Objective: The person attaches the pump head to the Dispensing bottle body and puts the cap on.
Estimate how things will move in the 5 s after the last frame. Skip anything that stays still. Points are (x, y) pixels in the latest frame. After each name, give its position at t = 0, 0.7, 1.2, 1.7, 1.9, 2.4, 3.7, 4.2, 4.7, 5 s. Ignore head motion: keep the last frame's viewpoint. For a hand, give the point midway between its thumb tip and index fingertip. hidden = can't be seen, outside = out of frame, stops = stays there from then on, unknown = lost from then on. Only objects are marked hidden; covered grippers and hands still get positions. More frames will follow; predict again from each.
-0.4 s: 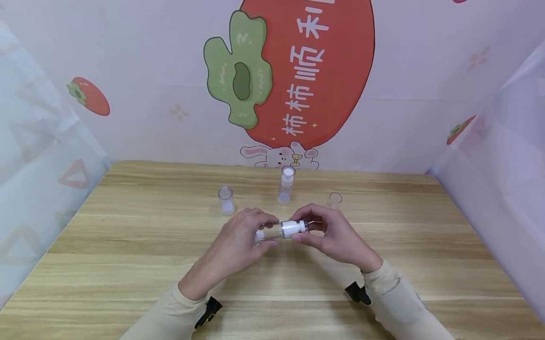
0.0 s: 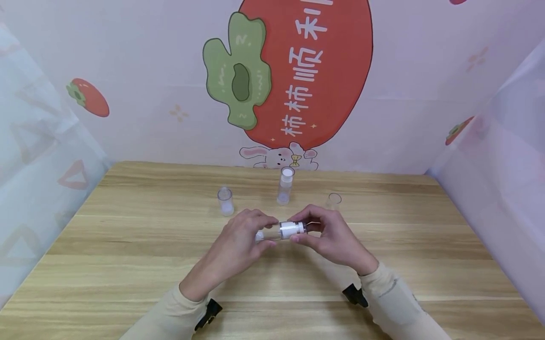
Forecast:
clear dispensing bottle with white pump: (278, 231) (279, 232) (274, 231) (260, 215) (263, 205) (270, 191) stops
clear plastic cap: (294, 229) (294, 229) (289, 229) (275, 208) (275, 198) (275, 183) (268, 181) stops
left hand: (273, 236) (275, 237) (268, 238) (258, 219) (262, 210) (268, 195) (265, 189) (263, 185) (256, 180) (243, 178)
right hand: (287, 233) (287, 235) (284, 233) (295, 227) (296, 230) (299, 233) (296, 238) (294, 241) (287, 240) (283, 239)

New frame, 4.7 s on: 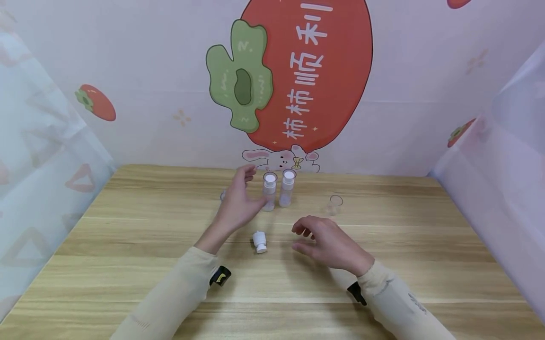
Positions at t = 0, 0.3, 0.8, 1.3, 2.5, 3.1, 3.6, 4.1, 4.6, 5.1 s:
left hand: (258, 182) (245, 180) (230, 188) (225, 197) (222, 196) (226, 194) stops
right hand: (289, 241) (285, 241) (280, 240) (275, 239) (261, 240) (255, 243) (255, 243) (252, 244) stops

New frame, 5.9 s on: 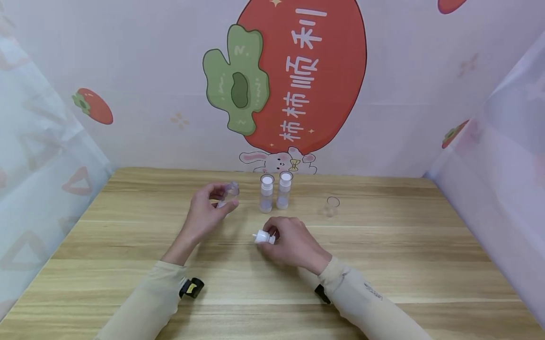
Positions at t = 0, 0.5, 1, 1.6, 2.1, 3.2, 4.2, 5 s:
clear dispensing bottle body: (228, 195) (233, 199) (243, 208) (252, 219) (261, 224) (268, 228) stops
white pump head: (264, 237) (278, 232) (292, 223) (297, 216) (296, 218) (293, 222) stops
left hand: (228, 196) (233, 199) (245, 210) (253, 220) (261, 226) (268, 231) stops
right hand: (257, 242) (271, 236) (286, 226) (291, 219) (291, 221) (286, 226) stops

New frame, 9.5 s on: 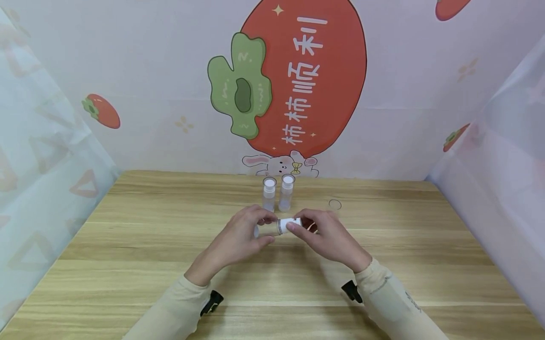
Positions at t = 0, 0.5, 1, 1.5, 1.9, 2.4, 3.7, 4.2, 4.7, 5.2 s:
right hand: (284, 229) (284, 226) (283, 230) (285, 228) (285, 228) (285, 229) (284, 228) (284, 228) (294, 226) (314, 213)

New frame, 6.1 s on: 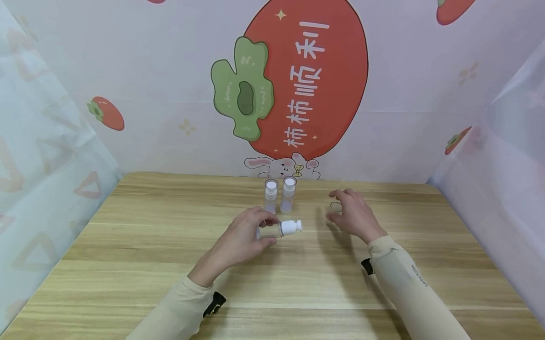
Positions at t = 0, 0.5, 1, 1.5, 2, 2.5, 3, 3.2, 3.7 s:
clear plastic cap: (335, 210) (334, 209) (333, 206) (317, 216) (312, 220) (306, 221) (300, 223) stops
right hand: (326, 206) (326, 207) (325, 206) (318, 214) (312, 220) (306, 222) (301, 224) (299, 225) (296, 227)

